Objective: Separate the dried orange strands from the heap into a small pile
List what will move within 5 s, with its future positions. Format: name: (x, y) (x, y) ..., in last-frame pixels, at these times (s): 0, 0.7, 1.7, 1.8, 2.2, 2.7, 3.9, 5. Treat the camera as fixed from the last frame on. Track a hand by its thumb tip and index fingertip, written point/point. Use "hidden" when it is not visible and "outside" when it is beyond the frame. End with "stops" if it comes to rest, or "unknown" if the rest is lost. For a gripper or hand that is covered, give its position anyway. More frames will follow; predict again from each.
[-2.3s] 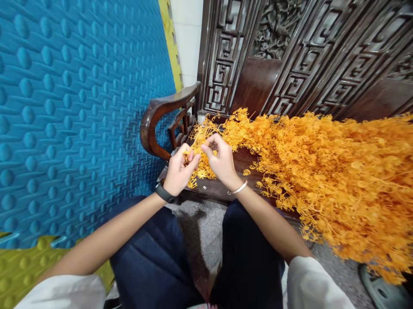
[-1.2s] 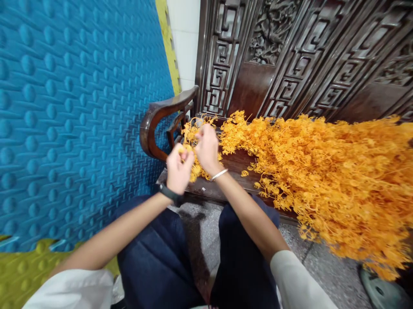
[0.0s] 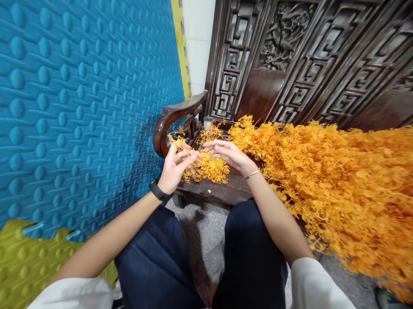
orange branching sprig: (185, 151) (221, 174) (194, 192) (194, 191) (194, 196) (186, 193) (223, 218) (192, 195)
left hand: (198, 156)/(187, 150) (163, 142)/(181, 149) (200, 172)/(195, 181) (199, 168)/(194, 178) (197, 172)/(192, 182) (191, 164)/(189, 175) (221, 213)/(204, 220) (206, 168)/(198, 179)
right hand: (213, 148)/(206, 147) (222, 164)/(223, 158) (200, 164)/(204, 163) (199, 161)/(202, 162) (224, 137)/(224, 138) (217, 157)/(215, 154) unknown

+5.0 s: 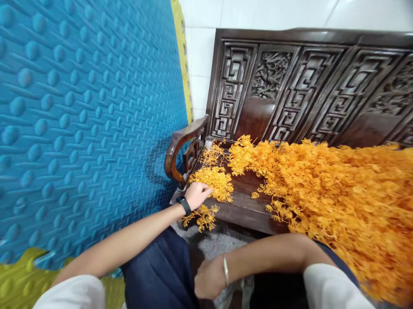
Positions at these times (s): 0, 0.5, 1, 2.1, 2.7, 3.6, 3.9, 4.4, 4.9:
orange branching sprig: (201, 215) (198, 218) (211, 217) (204, 207) (202, 206) (213, 205) (214, 214) (205, 204) (207, 192)
left hand: (212, 187)/(205, 198) (211, 193)/(208, 205) (228, 186)/(225, 190) (220, 175)/(218, 178) (214, 177)/(212, 181) (214, 167)/(214, 170) (220, 175)/(219, 179) (205, 165)/(210, 167) (214, 165)/(210, 159)

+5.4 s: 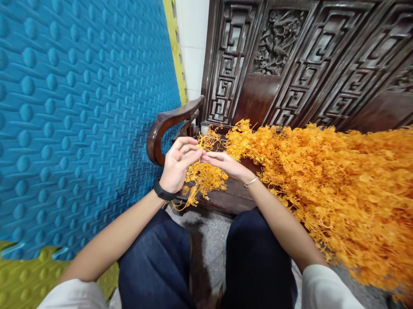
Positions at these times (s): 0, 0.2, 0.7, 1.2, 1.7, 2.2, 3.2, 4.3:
orange branching sprig: (193, 186) (195, 187) (210, 176) (214, 174) (200, 180) (200, 180) (204, 178) (201, 170)
left hand: (203, 153)/(196, 144) (205, 156)/(198, 143) (205, 154)/(206, 154) (212, 170)/(211, 168) (202, 162)/(200, 166) (203, 165)/(203, 167) (207, 166)/(207, 168) (206, 164)/(207, 155)
right hand: (205, 164)/(197, 160) (199, 176)/(197, 171) (211, 155)/(207, 154) (210, 157)/(201, 157) (204, 157)/(200, 147) (202, 162)/(201, 160) (202, 156)/(206, 159) (211, 161)/(210, 157)

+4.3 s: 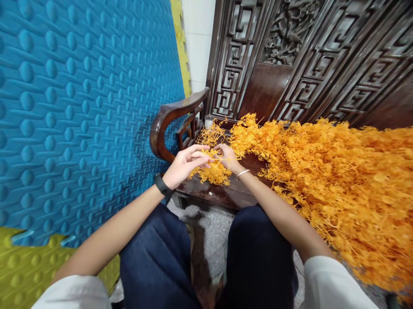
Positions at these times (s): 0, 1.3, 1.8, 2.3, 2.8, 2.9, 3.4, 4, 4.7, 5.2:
orange branching sprig: (205, 165) (207, 133) (197, 152) (201, 153) (193, 160) (197, 161) (194, 164) (195, 166) (202, 187) (186, 172)
left hand: (210, 158)/(211, 149) (171, 131)/(178, 136) (192, 137)/(198, 131) (202, 146)/(207, 146) (198, 151)/(200, 150) (201, 152)/(200, 148) (215, 162)/(206, 162) (216, 153)/(211, 159) (225, 173)/(220, 181) (199, 151)/(204, 155)
right hand: (215, 156)/(213, 152) (223, 140)/(223, 136) (207, 170)/(202, 162) (205, 167)/(204, 156) (211, 153)/(214, 152) (212, 152)/(216, 150) (209, 156)/(214, 154) (212, 146)/(217, 148) (245, 131)/(250, 132) (220, 149)/(221, 149)

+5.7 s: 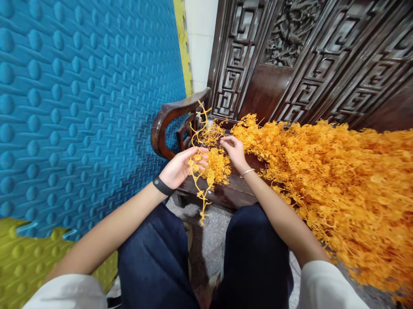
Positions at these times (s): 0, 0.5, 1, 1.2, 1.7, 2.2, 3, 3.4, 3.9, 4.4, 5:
orange branching sprig: (199, 163) (195, 161) (197, 162) (200, 163) (200, 172) (195, 169) (196, 165) (195, 158) (191, 154) (202, 157) (209, 159)
left hand: (198, 149)/(208, 151) (198, 146)/(205, 145) (214, 158)/(208, 158) (213, 155)/(207, 157) (211, 159)/(209, 159) (207, 160)/(206, 158) (200, 151)/(206, 157) (197, 146)/(203, 151) (195, 145)/(202, 144) (209, 158)/(203, 146) (213, 163)/(209, 155)
right hand: (219, 141)/(221, 142) (199, 164)/(198, 156) (206, 150)/(215, 151) (207, 145)/(216, 149) (227, 128)/(233, 134) (238, 131)/(240, 138) (216, 154)/(215, 151) (230, 134)/(227, 148) (199, 168)/(196, 158) (203, 158)/(214, 158) (210, 155)/(209, 148)

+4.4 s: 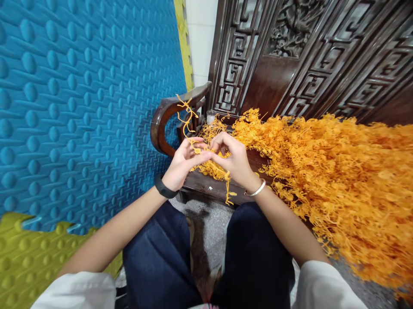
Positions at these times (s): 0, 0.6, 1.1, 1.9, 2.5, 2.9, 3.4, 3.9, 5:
orange branching sprig: (202, 153) (209, 154) (207, 156) (202, 148) (192, 155) (196, 156) (187, 151) (184, 150) (182, 159)
left hand: (210, 154)/(204, 141) (213, 159)/(210, 150) (219, 160)/(209, 153) (211, 148)/(204, 142) (200, 152)/(195, 146) (205, 151)/(202, 146) (192, 145)/(191, 141) (188, 144)/(192, 141) (183, 135)/(185, 135)
right hand: (203, 153)/(215, 153) (210, 150)/(209, 143) (208, 155)/(207, 147) (211, 139)/(225, 137) (234, 143)/(238, 141) (220, 150)/(218, 148) (209, 153)/(204, 151) (205, 150)/(200, 145) (223, 145)/(219, 134)

